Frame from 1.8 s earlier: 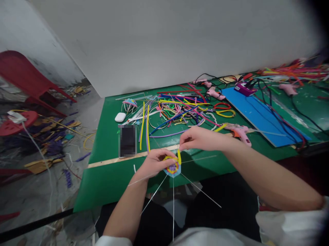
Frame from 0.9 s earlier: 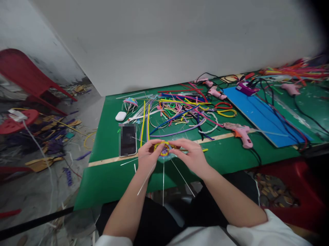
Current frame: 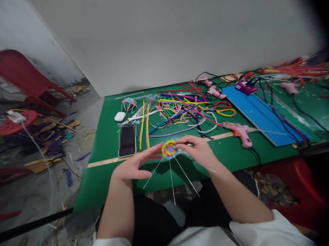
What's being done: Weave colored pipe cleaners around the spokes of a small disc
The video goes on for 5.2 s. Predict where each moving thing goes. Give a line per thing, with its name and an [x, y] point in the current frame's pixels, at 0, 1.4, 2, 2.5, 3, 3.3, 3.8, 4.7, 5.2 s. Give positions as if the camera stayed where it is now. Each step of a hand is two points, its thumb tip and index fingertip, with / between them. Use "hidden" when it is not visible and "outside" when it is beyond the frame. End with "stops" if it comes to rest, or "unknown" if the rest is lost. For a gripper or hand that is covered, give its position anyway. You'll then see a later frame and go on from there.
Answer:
small woven disc with white spokes: [170, 149] [167, 153] [166, 153] [167, 153] [171, 164] [166, 158] [164, 151] [167, 147] [172, 145]
yellow pipe cleaner: hidden [193, 150] [194, 151] [214, 150] [196, 143] [174, 148] [188, 142] [191, 160] [200, 161]
left hand: [155, 176]/[163, 146] [169, 150]/[168, 148] [168, 148]/[167, 147] [171, 150]/[172, 150] [176, 160]/[176, 159] [169, 152]/[167, 150] [167, 146]/[164, 144] [169, 145]/[167, 139] [159, 161]/[167, 139]
right hand: [176, 146]/[175, 144] [174, 150]/[172, 150] [177, 153]/[173, 151] [182, 151]/[181, 157] [182, 155]/[186, 158] [175, 148]/[178, 152] [172, 149]/[169, 142] [171, 144]/[174, 145] [176, 142]/[179, 143]

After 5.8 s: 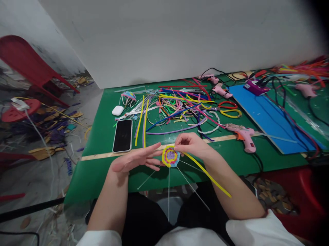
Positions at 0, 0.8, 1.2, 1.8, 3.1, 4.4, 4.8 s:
small woven disc with white spokes: [171, 156] [162, 151] [162, 151] [159, 150] [164, 152] [154, 157] [162, 154]
yellow pipe cleaner: [203, 169] [197, 163] [198, 167] [195, 160] [168, 156] [171, 147] [170, 149]
left hand: [116, 170]/[163, 147] [165, 147]/[163, 142] [166, 147]/[163, 144] [162, 145]/[161, 144] [165, 147]/[167, 146] [156, 149]/[156, 146] [163, 147]/[162, 144]
right hand: [173, 150]/[176, 149] [171, 149]/[168, 145] [168, 150]/[168, 149] [179, 151]/[174, 151] [169, 162]/[172, 167] [175, 149]/[173, 146] [168, 149]/[167, 146]

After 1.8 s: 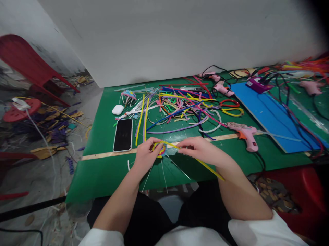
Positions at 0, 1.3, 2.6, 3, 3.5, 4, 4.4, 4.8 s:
small woven disc with white spokes: [160, 150] [164, 152] [154, 156] [162, 154] [162, 151] [161, 149] [162, 147] [165, 147]
yellow pipe cleaner: [196, 159] [169, 155] [171, 146] [170, 148] [170, 149] [177, 153] [168, 142] [171, 144]
left hand: [162, 144]/[161, 143] [166, 147]/[167, 145] [157, 148]/[156, 146] [164, 147]/[163, 144] [163, 146]/[163, 143] [161, 144]/[160, 140] [164, 145]/[161, 136] [156, 156]/[159, 135]
right hand: [179, 151]/[175, 150] [170, 161]/[173, 167] [176, 148]/[174, 145] [168, 149]/[168, 146] [167, 146]/[168, 147] [168, 146]/[166, 145] [168, 145]/[166, 142] [173, 144]/[170, 142]

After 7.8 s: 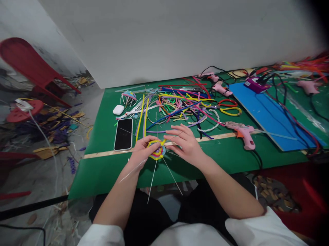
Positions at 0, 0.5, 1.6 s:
small woven disc with white spokes: [157, 150] [159, 150] [156, 130]
yellow pipe cleaner: [164, 143] [184, 167] [172, 150]
left hand: [160, 143]/[158, 141] [162, 143]/[161, 142] outside
right hand: [168, 146]/[165, 139] [166, 145]/[165, 146] [161, 129]/[160, 126]

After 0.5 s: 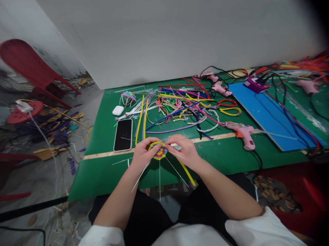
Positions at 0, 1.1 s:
small woven disc with white spokes: [158, 150] [156, 131]
yellow pipe cleaner: [184, 167] [171, 150]
left hand: [161, 144]/[160, 142] outside
right hand: [166, 145]/[164, 146] [161, 129]/[160, 126]

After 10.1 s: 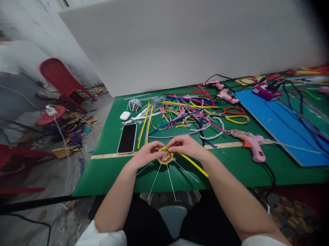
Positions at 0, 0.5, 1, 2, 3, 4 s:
small woven disc with white spokes: [165, 156] [164, 157] [164, 156] [166, 160] [166, 188] [160, 163]
yellow pipe cleaner: [192, 161] [188, 153] [184, 138] [183, 154] [184, 169] [163, 144]
left hand: [166, 153]/[167, 148] [166, 151]/[163, 152] [166, 150]/[163, 147] [169, 154]/[164, 155] [172, 183]/[171, 182] [163, 155]/[158, 153]
right hand: [168, 151]/[167, 148] [174, 147]/[171, 146] [174, 147]/[173, 145] [184, 156]/[179, 158] [186, 166]/[187, 167] [177, 138]/[175, 128]

